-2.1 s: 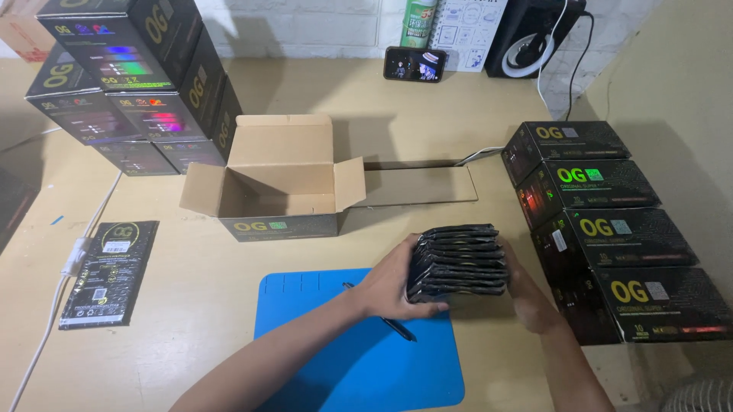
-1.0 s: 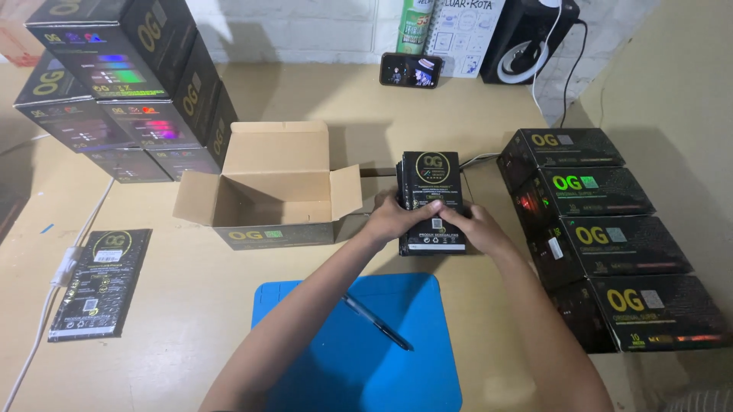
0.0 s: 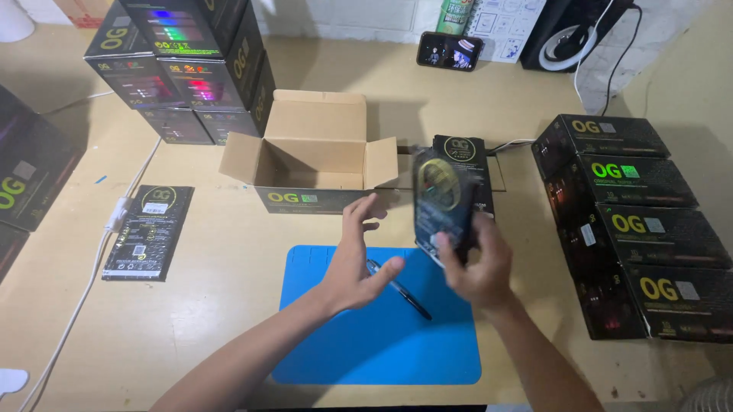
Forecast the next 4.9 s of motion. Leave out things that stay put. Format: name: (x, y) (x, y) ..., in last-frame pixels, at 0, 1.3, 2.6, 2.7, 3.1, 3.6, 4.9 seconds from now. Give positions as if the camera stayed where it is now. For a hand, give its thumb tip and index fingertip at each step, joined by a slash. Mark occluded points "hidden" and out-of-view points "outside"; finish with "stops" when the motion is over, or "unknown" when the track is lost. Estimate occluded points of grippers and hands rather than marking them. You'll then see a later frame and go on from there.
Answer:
black OG bubble packet: (443, 208) (363, 246) (296, 227) stops
phone replacement screen with printed film and flex cable: hidden hidden (389, 251) (379, 248) (377, 236) (372, 233) (367, 231)
left hand: (405, 258)/(377, 195) (382, 295)/(393, 239) (369, 250)/(373, 248) (355, 236)/(361, 236) (353, 237)/(359, 223) (344, 236)/(355, 224) (341, 254)/(340, 256)
right hand: (432, 234)/(456, 213) (406, 271)/(403, 272) (433, 245)/(433, 238) (424, 251)/(426, 247) (417, 252)/(420, 252) (431, 248)/(427, 243) (408, 302)/(409, 301)

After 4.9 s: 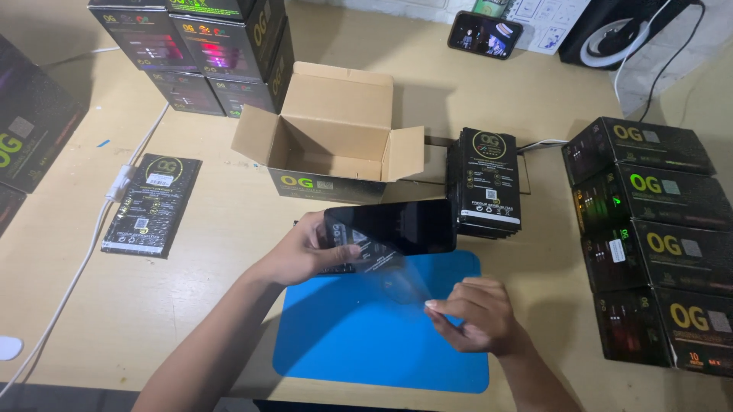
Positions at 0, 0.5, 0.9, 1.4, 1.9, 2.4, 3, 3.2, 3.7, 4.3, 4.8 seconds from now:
phone replacement screen with printed film and flex cable: (391, 229) (385, 247) (387, 251) (382, 249) (389, 243) (397, 248) (400, 269) (398, 266) (399, 264) (408, 264) (414, 254)
left hand: (360, 251)/(359, 253) (348, 268)/(365, 253) (343, 274)/(353, 259) (340, 260)/(365, 221) (350, 267)/(372, 228) (363, 257)/(381, 243) (359, 236)/(368, 258) (362, 224)/(375, 250) (353, 233)/(362, 253) (365, 245)/(375, 268) (373, 235)/(390, 248)
right hand: (428, 309)/(429, 308) (457, 279)/(459, 284) (453, 295)/(455, 291) (436, 303)/(440, 298) (453, 276)/(454, 279) (457, 266)/(462, 274) (476, 250)/(471, 263) (475, 256)/(472, 271) (472, 265)/(471, 276) (487, 259)/(486, 272) (492, 255)/(493, 267)

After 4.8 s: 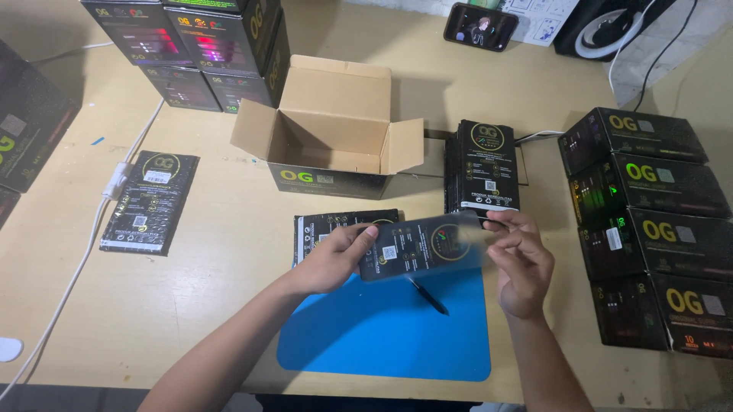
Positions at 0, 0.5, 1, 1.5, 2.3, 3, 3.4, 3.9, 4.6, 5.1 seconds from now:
phone replacement screen with printed film and flex cable: (417, 245) (401, 220) (425, 227) (425, 227) (436, 248) (421, 276) (407, 283) (402, 293) (407, 270) (410, 274)
left hand: (376, 227)/(392, 240) (355, 214)/(381, 225) (379, 236)/(403, 210) (375, 238)/(401, 218) (397, 251)/(423, 246) (407, 263)/(415, 290) (398, 258)/(386, 287) (400, 254)/(391, 278) (405, 249)/(407, 275) (405, 255)/(402, 279)
right hand: (494, 244)/(495, 256) (505, 229)/(506, 236) (396, 293)/(390, 262) (473, 239)/(462, 220) (448, 256)/(444, 241) (423, 265)/(421, 270) (416, 276)/(414, 286) (411, 286)/(411, 300) (432, 268)/(415, 256) (421, 261)/(412, 263)

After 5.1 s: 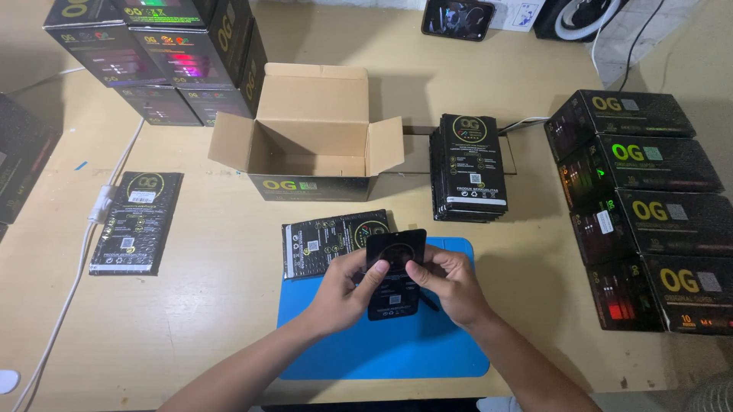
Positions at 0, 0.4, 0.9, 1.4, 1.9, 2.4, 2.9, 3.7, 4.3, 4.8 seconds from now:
phone replacement screen with printed film and flex cable: (394, 275) (386, 271) (387, 265) (381, 261) (377, 253) (378, 261) (388, 302) (409, 234) (402, 221) (407, 219)
left hand: (387, 257)/(387, 280) (377, 253)/(379, 280) (373, 251)/(375, 280) (374, 241)/(381, 274) (363, 237)/(372, 268) (364, 233)/(382, 255) (378, 280)/(400, 274) (400, 282)/(408, 261) (407, 290)/(405, 251) (400, 284)/(421, 289)
right hand: (405, 261)/(396, 264) (438, 241)/(398, 250) (396, 269)/(384, 270) (391, 278)/(384, 280) (397, 285)/(388, 274) (432, 254)/(406, 269) (388, 331)/(375, 294) (410, 274)/(410, 255) (406, 278)/(398, 255) (423, 260)/(419, 274)

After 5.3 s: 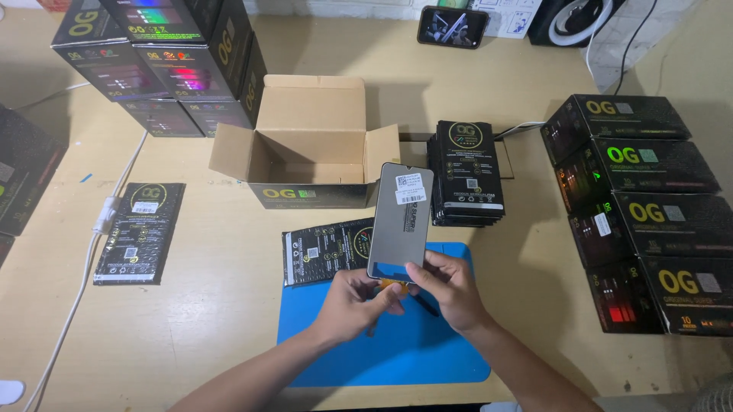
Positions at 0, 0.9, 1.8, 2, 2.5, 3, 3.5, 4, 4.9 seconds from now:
phone replacement screen with printed film and flex cable: (401, 223) (449, 203) (449, 198) (424, 210) (400, 222) (391, 233) (384, 260) (382, 271) (413, 267)
left hand: (402, 288)/(410, 292) (402, 295)/(408, 266) (410, 341)/(414, 328) (394, 318)/(400, 304) (389, 307)/(391, 297) (395, 291)/(408, 273) (387, 280)/(388, 279) (376, 299)/(376, 282) (355, 249)/(368, 254)
right hand: (410, 269)/(405, 278) (447, 250)/(436, 245) (450, 243)/(442, 228) (429, 257)/(426, 266) (411, 270)/(403, 262) (409, 264)/(403, 284) (413, 275)/(390, 296) (403, 306)/(418, 264) (451, 265)/(456, 269)

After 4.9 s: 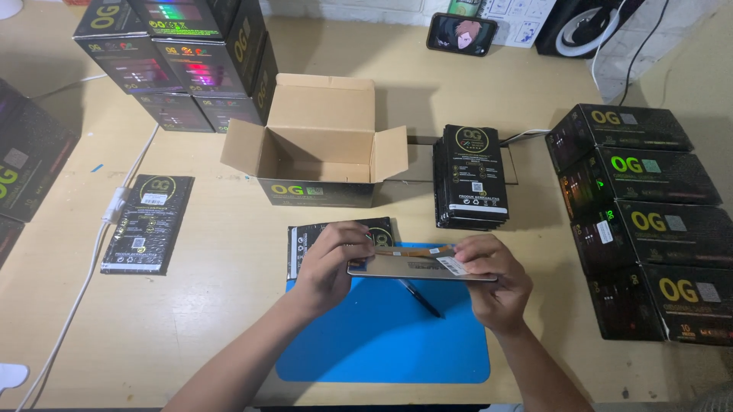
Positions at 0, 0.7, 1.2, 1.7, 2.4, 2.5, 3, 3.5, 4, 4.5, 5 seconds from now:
phone replacement screen with printed film and flex cable: (421, 267) (434, 295) (369, 267) (408, 260) (390, 278) (390, 282) (413, 315) (410, 290) (399, 285) (388, 284) (386, 257)
left hand: (365, 247)/(378, 252) (403, 293)/(412, 288) (401, 280)/(398, 271) (387, 265)/(369, 244) (380, 258)/(371, 215) (384, 262)/(384, 222) (415, 300)/(420, 256) (412, 304)/(427, 268) (397, 267)/(407, 258) (386, 260)/(404, 252) (373, 251)/(380, 245)
right hand: (459, 266)/(465, 270) (445, 306)/(452, 294) (406, 290)/(407, 272) (448, 273)/(439, 271) (384, 353)/(389, 287) (393, 368)/(387, 285) (434, 275)/(446, 223) (428, 265)/(433, 258) (439, 260)/(437, 227) (387, 336)/(411, 235) (401, 294)/(392, 264)

